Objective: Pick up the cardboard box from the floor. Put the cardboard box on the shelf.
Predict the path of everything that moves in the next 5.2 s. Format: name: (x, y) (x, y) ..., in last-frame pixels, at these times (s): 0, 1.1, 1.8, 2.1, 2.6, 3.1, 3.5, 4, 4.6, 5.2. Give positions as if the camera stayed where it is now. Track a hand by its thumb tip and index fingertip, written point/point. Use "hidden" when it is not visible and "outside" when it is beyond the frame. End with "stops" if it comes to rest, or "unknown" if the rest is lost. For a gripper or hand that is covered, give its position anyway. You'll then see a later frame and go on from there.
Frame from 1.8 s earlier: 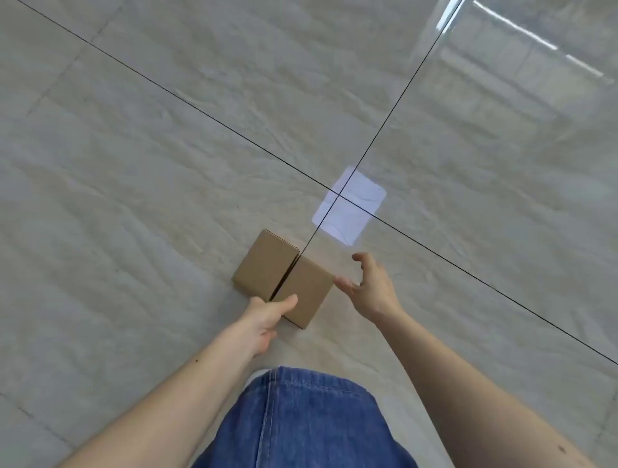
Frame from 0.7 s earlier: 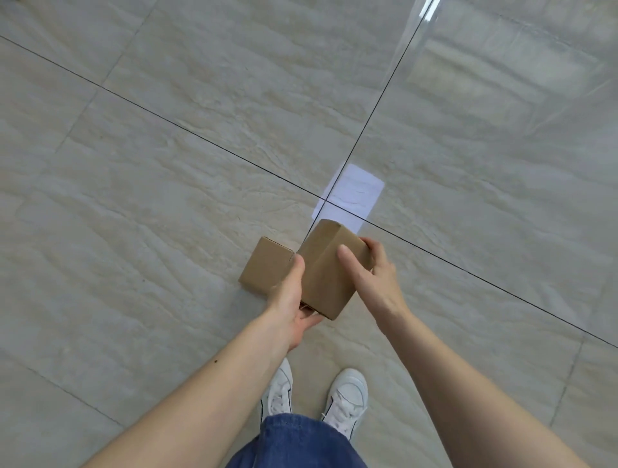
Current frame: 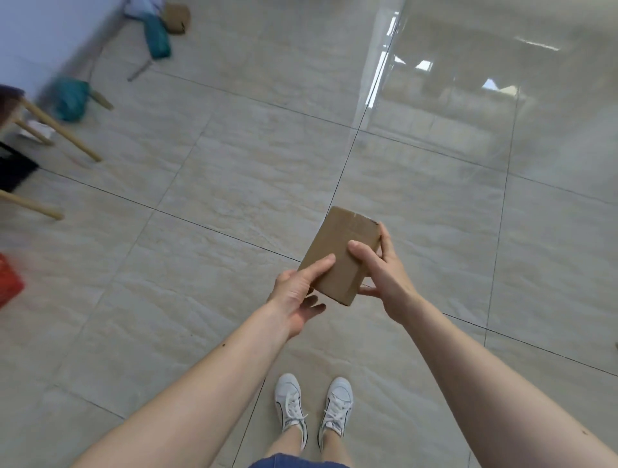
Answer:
small cardboard box with white label: (340, 255) (441, 199) (473, 206) (480, 193) (497, 168) (508, 130) (596, 61) outside outside outside
left hand: (338, 254)/(321, 266) (422, 225)/(354, 170) (426, 175)/(391, 161) (439, 171)/(415, 167) (472, 142)/(401, 155) (480, 105)/(446, 107) (573, 32)/(517, 37) outside outside outside
right hand: (349, 243)/(372, 219) (541, 147)/(508, 168) (542, 175)/(519, 172) (562, 160)/(536, 162) (562, 137)/(536, 154) (586, 102)/(548, 130) outside/(597, 83) outside outside outside

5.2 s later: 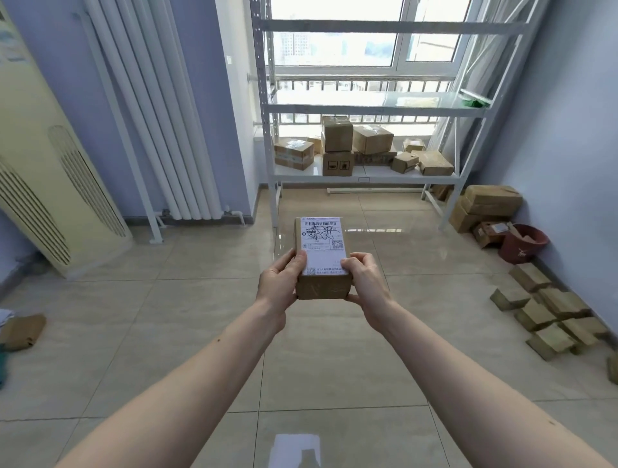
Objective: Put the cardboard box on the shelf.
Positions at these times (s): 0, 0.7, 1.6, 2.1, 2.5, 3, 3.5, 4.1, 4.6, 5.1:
small cardboard box with white label: (323, 258) (299, 161) (313, 114) (307, 98) (305, 90) stops
left hand: (306, 249)/(303, 245) (288, 151)/(287, 154) (307, 106)/(305, 110) (301, 91)/(302, 93) (301, 89)/(302, 88) (300, 87)/(300, 88) (300, 91)/(300, 92) stops
right hand: (342, 259)/(343, 256) (310, 160)/(312, 163) (321, 112)/(322, 116) (313, 97)/(315, 100) (310, 87)/(311, 91) (306, 85)/(308, 90) (306, 89)/(306, 93) stops

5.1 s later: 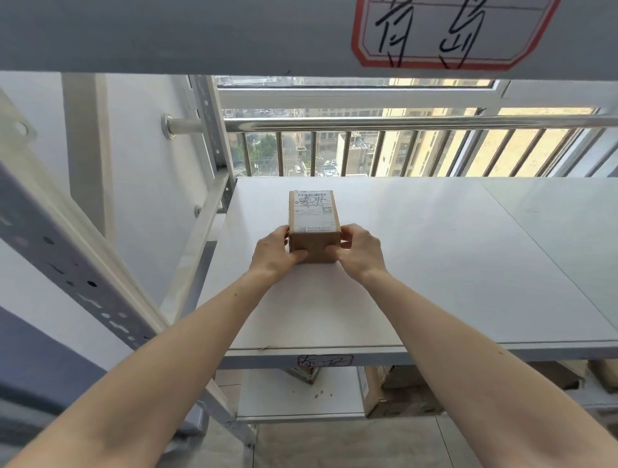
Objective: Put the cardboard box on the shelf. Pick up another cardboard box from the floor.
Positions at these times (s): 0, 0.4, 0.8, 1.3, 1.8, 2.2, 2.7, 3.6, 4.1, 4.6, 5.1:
left hand: (306, 254)/(295, 237) (305, 252)/(278, 228) (273, 262)/(259, 250) (209, 331)/(201, 326) outside unknown
right hand: (328, 249)/(337, 234) (332, 246)/(353, 231) (328, 252)/(333, 249) (258, 303)/(258, 295) outside unknown

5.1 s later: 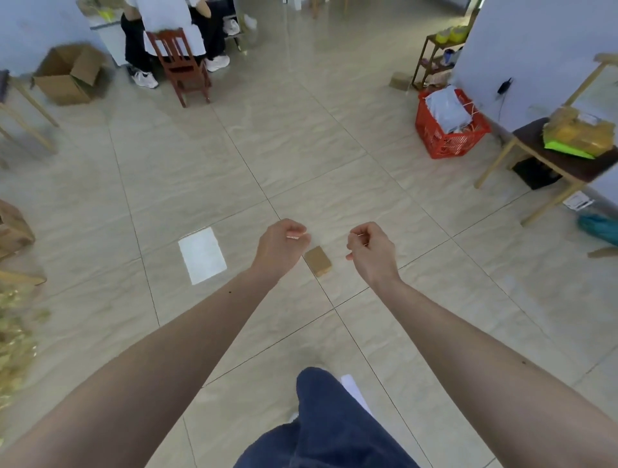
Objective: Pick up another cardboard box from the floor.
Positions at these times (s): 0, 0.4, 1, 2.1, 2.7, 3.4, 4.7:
small cardboard box with white label: (318, 262) (318, 262) (318, 262) (318, 262) (318, 262) (318, 262) (321, 237)
left hand: (307, 232)/(306, 230) (300, 164)/(300, 162) (292, 110)/(296, 112) (385, 122)/(387, 126) (357, 165)/(358, 168) (327, 241)/(338, 248) (327, 232)/(334, 241)
right hand: (353, 236)/(349, 237) (337, 173)/(332, 176) (312, 130)/(310, 132) (377, 144)/(376, 145) (336, 185)/(335, 189) (319, 250)/(310, 262) (322, 237)/(319, 247)

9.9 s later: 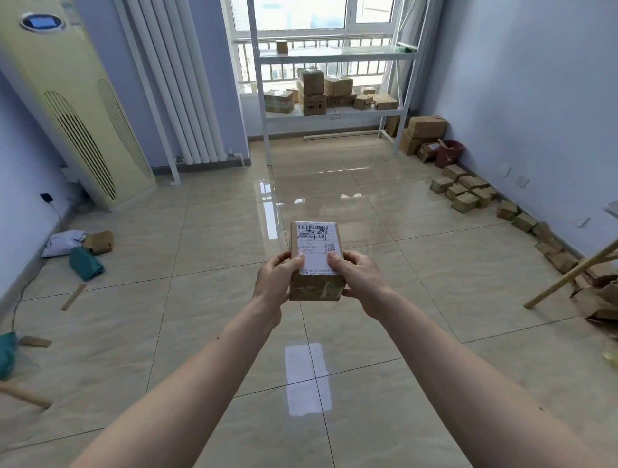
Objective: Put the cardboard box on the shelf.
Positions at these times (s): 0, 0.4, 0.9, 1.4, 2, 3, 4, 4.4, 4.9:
small cardboard box with white label: (316, 261) (317, 231) (319, 177) (297, 129) (299, 93) (288, 57) (286, 16) outside outside
left hand: (303, 255)/(300, 251) (304, 229)/(309, 223) (309, 175)/(308, 171) (290, 127)/(291, 121) (295, 93)/(296, 86) (285, 58)/(285, 54) (284, 18)/(282, 14) (285, 1)/outside outside
right hand: (328, 253)/(325, 256) (324, 226)/(333, 229) (326, 175)/(330, 177) (304, 128)/(307, 130) (304, 94)/(307, 94) (291, 57)/(292, 56) (287, 18)/(290, 15) (288, 1)/outside outside

